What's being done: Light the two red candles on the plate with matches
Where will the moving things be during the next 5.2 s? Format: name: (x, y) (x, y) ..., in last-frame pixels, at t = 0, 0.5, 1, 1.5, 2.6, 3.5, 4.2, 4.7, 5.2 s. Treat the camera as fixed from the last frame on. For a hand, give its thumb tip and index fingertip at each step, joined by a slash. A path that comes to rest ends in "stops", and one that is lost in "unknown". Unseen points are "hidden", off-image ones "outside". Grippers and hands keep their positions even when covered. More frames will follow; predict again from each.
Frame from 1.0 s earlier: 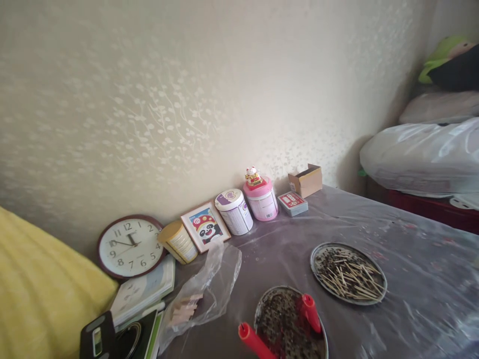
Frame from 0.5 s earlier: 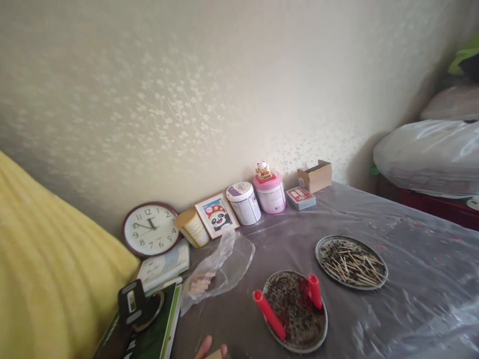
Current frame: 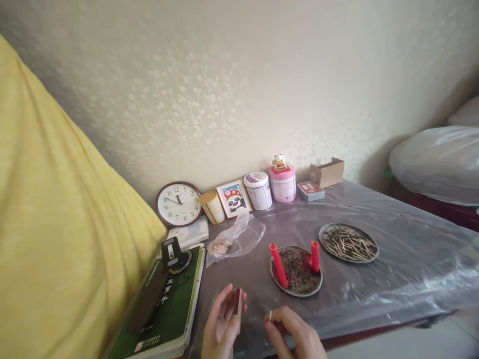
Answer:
brown cardboard match striker: (239, 302) (259, 324) (258, 312) (257, 313) (249, 308) (251, 309) (222, 293) stops
wooden matchstick: (269, 316) (270, 320) (271, 305) (271, 307) (278, 291) (265, 314) (270, 290) stops
left hand: (234, 313)/(231, 288) (252, 330)/(256, 300) (248, 322)/(260, 306) (249, 319)/(258, 304) (240, 315)/(251, 301) (244, 318)/(255, 303) (214, 298)/(223, 287) (214, 294)/(223, 284) (219, 293)/(227, 292)
right hand: (268, 322)/(267, 329) (265, 328)/(264, 342) (268, 309)/(263, 322) (267, 312)/(267, 329) (280, 293)/(275, 293) (273, 322)/(266, 325) (280, 287)/(277, 297) (281, 287)/(281, 303) (282, 285)/(280, 297)

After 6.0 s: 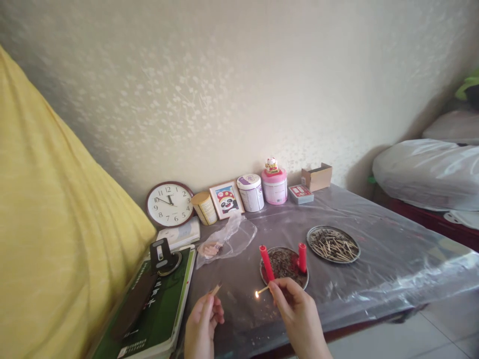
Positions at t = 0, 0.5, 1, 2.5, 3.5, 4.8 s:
wooden matchstick: (263, 290) (260, 284) (269, 272) (267, 271) (277, 246) (283, 244)
left hand: (210, 296)/(218, 293) (211, 293)/(218, 298) (221, 293)/(223, 294) stops
right hand: (269, 283)/(269, 293) (269, 280)/(267, 287) (278, 269)/(276, 276) (276, 269)/(271, 273) (289, 254)/(287, 253) (297, 248)/(294, 248)

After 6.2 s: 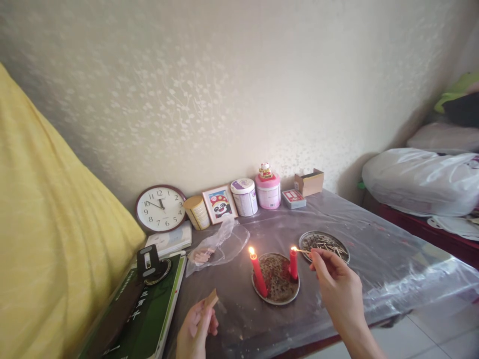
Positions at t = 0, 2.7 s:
right hand: (312, 253)/(311, 254) (347, 246)/(343, 244)

